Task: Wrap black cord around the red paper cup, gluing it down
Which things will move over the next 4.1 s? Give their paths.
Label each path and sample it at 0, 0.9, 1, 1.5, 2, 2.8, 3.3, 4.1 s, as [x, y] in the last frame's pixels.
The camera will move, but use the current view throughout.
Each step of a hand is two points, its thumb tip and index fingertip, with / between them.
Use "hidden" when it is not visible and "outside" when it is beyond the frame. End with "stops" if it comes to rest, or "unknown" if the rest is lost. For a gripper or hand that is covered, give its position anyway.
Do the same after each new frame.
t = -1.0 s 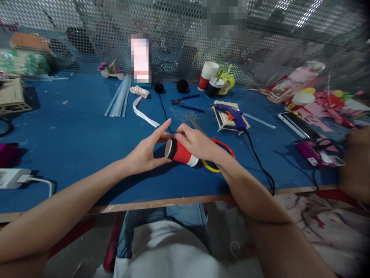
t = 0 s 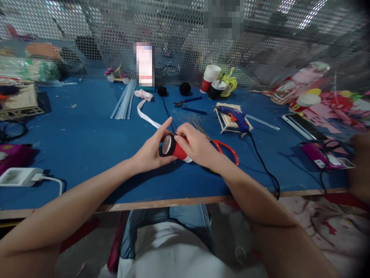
red paper cup with black cord wrapping: [177, 149] [178, 151] [178, 151] [183, 150] [184, 150] [182, 148] [180, 145] [175, 141]
blue hot glue gun: [236, 117] [236, 117] [236, 117] [236, 117] [236, 117] [236, 116] [227, 121] [207, 133]
left hand: [177, 160]/[172, 118] [175, 155]/[170, 123] [175, 154]/[170, 124] [175, 159]/[179, 128] [174, 159]/[179, 137] [173, 155]/[176, 135] [172, 154]/[175, 132] [169, 149]/[169, 127]
right hand: [177, 137]/[180, 140] [176, 137]/[178, 141] [176, 138]/[178, 141] [177, 132]/[179, 135] [174, 128]/[177, 131] [240, 111]/[243, 117] unknown

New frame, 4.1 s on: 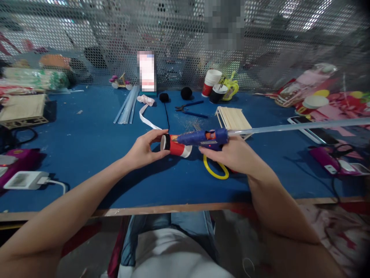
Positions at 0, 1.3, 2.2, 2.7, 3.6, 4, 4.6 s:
blue hot glue gun: [207, 138] [205, 144] [209, 140] [208, 137] [205, 146] [208, 138] [207, 140]

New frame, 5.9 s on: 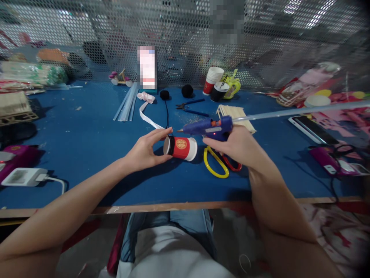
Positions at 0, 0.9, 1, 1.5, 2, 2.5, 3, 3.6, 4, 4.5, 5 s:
red paper cup with black cord wrapping: [180, 148] [181, 149] [181, 150] [182, 155] [184, 154] [185, 154] [184, 155] [184, 155] [181, 156] [180, 158] [178, 156]
blue hot glue gun: [212, 127] [233, 114] [231, 113] [239, 120] stops
black cord strand: [168, 116] [168, 116] [168, 116] [168, 116] [175, 119] [174, 118] [172, 119] stops
left hand: [171, 157]/[173, 129] [170, 156]/[174, 129] [170, 157]/[175, 129] [172, 160]/[178, 127] [173, 162]/[176, 131] [173, 163]/[178, 140] [173, 162]/[180, 141] [175, 166]/[178, 138] [180, 166]/[177, 143] [179, 162]/[175, 144] [178, 163]/[176, 138]
right hand: [205, 137]/[207, 136] [236, 115]/[243, 115] [232, 112]/[236, 113] [170, 140]/[173, 144] [180, 136]/[184, 139] [179, 136]/[183, 139] [178, 139]/[182, 141] [178, 136]/[182, 139] [176, 139]/[179, 141] stops

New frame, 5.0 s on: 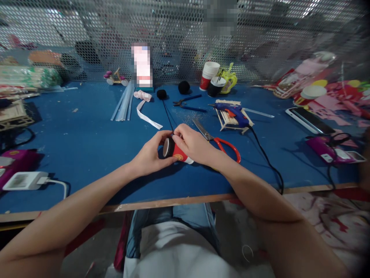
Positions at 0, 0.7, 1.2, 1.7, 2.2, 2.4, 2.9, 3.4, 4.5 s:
red paper cup with black cord wrapping: [177, 152] [181, 153] [188, 160] [187, 160] [186, 157] [185, 155] [184, 152] [180, 146] [177, 145]
blue hot glue gun: [236, 114] [236, 114] [236, 114] [236, 114] [236, 114] [236, 114] [230, 108] [223, 111] [208, 140]
black yarn ball: [161, 94] [161, 94] [161, 94] [158, 99] [150, 103] stops
black cord strand: [169, 117] [169, 117] [169, 117] [172, 124] [157, 118] stops
left hand: [178, 160]/[174, 135] [176, 157]/[173, 133] [177, 167]/[184, 144] [177, 167]/[184, 143] [176, 165]/[182, 139] [175, 163]/[180, 138] [174, 160]/[178, 136] [171, 154]/[172, 130] [170, 153]/[170, 129]
right hand: [175, 136]/[178, 139] [175, 135]/[178, 137] [171, 129]/[173, 131] [164, 99]/[160, 92] [161, 90]/[163, 95] [212, 76]/[213, 88] [233, 117]/[235, 115] [214, 125]/[214, 128] [205, 145]/[204, 148]

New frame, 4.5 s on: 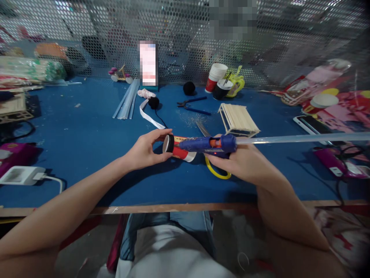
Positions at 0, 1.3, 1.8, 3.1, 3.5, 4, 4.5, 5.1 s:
blue hot glue gun: [212, 145] [213, 146] [215, 140] [214, 143] [214, 137] [215, 138] [217, 138] [251, 103]
right hand: [209, 150]/[207, 153] [211, 154]/[209, 156] [210, 151]/[212, 158] [209, 153]/[209, 156] [207, 147]/[212, 153] [209, 147]/[210, 155] [210, 148]/[212, 154] [236, 114]/[244, 122]

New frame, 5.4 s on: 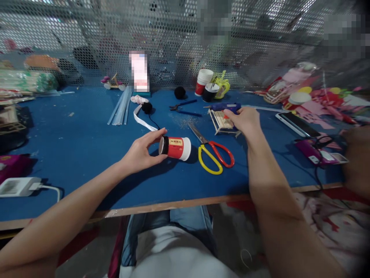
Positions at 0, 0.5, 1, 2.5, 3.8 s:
red paper cup with black cord wrapping: [175, 148] [176, 152] [177, 154] [181, 159] [176, 157]
blue hot glue gun: [229, 109] [230, 120] stops
left hand: [165, 156]/[167, 129] [166, 159]/[171, 130] [168, 162]/[168, 125] [171, 166]/[177, 136] [173, 167]/[172, 145]
right hand: [224, 112]/[232, 120] [199, 118]/[200, 123] [166, 138]/[169, 140] [175, 138]/[178, 142] [173, 141]/[176, 145]

